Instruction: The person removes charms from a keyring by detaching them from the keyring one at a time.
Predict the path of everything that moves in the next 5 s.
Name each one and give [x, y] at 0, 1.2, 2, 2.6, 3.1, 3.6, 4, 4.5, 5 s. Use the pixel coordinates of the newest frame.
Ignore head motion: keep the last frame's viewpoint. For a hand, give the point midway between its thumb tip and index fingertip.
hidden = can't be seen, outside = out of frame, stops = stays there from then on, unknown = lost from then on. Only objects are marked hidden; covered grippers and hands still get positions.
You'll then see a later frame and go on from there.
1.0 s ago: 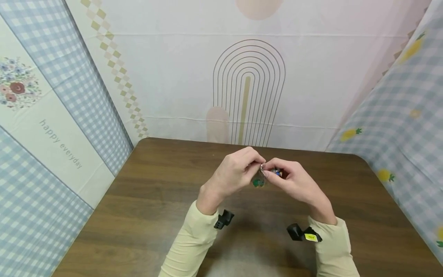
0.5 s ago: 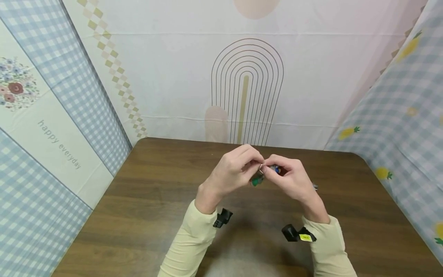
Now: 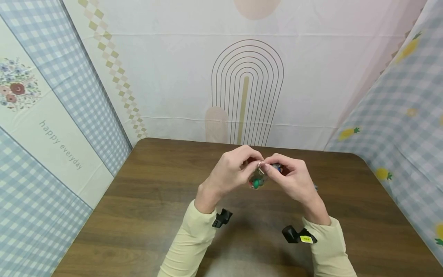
keyring with keys and charms: [258, 178] [258, 189] [259, 187] [259, 182] [258, 182] [257, 185] [259, 189] [261, 189] [266, 191]
small dark blue figure charm: [278, 168] [277, 176] [278, 177] [277, 172] [277, 173] [277, 176] [279, 178] [281, 180] [284, 177]
left hand: [263, 163] [261, 175] [263, 173] [260, 167] [260, 166] [260, 169] [263, 172] [265, 173] [269, 174]
right hand: [264, 168] [265, 179] [266, 182] [263, 174] [263, 175] [262, 178] [266, 183] [269, 184] [269, 178]

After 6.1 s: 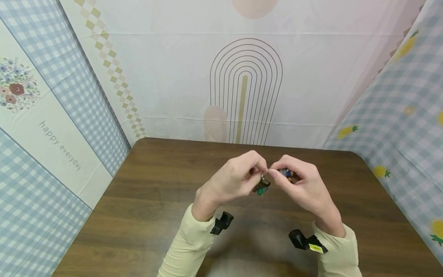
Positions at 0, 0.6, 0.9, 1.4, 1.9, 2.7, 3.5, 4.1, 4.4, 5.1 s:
right hand: [271, 174] [271, 173] [271, 175] [267, 179] [265, 180] [269, 183] [269, 178] stops

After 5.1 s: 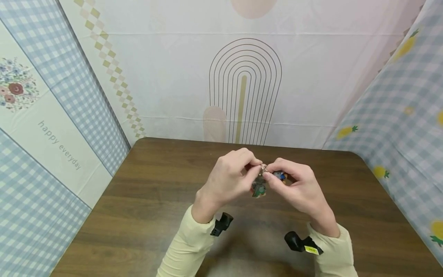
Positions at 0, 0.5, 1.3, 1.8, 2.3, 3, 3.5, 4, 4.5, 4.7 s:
keyring with keys and charms: [259, 183] [251, 175] [254, 175] [253, 175] [253, 176] [253, 176] [253, 177] [258, 177] stops
small dark blue figure charm: [281, 177] [279, 177] [293, 166] [290, 169] [289, 177] [289, 182] [295, 186] [295, 186] hidden hidden
left hand: [261, 167] [253, 162] [256, 163] [255, 162] [256, 162] [256, 162] [256, 163] [259, 164] [259, 167] [258, 168]
right hand: [266, 177] [265, 179] [288, 160] [287, 162] [286, 169] [290, 176] [294, 172] [280, 170] [269, 170] [264, 174]

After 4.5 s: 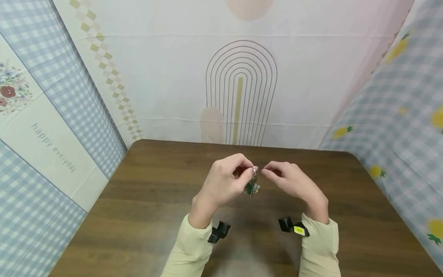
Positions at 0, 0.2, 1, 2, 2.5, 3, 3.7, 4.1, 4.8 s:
right hand: [265, 174] [259, 177] [254, 182] [253, 180] [256, 179] [255, 177] [251, 181] [253, 173] [255, 174]

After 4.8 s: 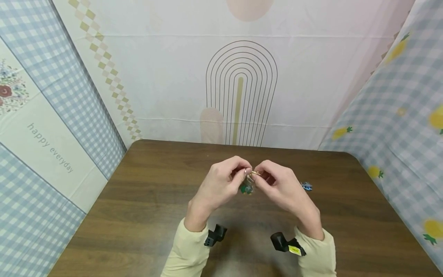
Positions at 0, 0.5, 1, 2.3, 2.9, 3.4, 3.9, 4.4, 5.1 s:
right hand: [254, 178] [257, 176] [255, 168] [255, 180] [256, 180] [253, 181] [255, 179] [253, 181] [250, 180]

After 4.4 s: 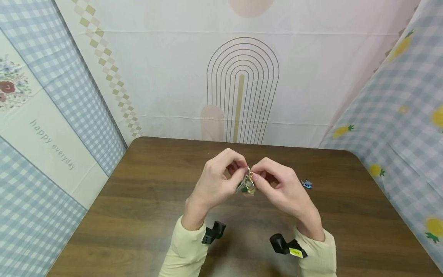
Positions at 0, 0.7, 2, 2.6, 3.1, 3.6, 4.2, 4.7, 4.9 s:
keyring with keys and charms: [248, 182] [245, 182] [248, 183] [247, 184] [245, 186] [246, 194] [246, 193] [247, 197] [247, 201]
left hand: [246, 168] [243, 169] [247, 170] [251, 168] [250, 168] [250, 178] [248, 178] [250, 181] [248, 182]
right hand: [253, 179] [250, 178] [254, 180] [255, 180] [254, 181] [255, 189] [254, 190] [256, 192] [253, 194]

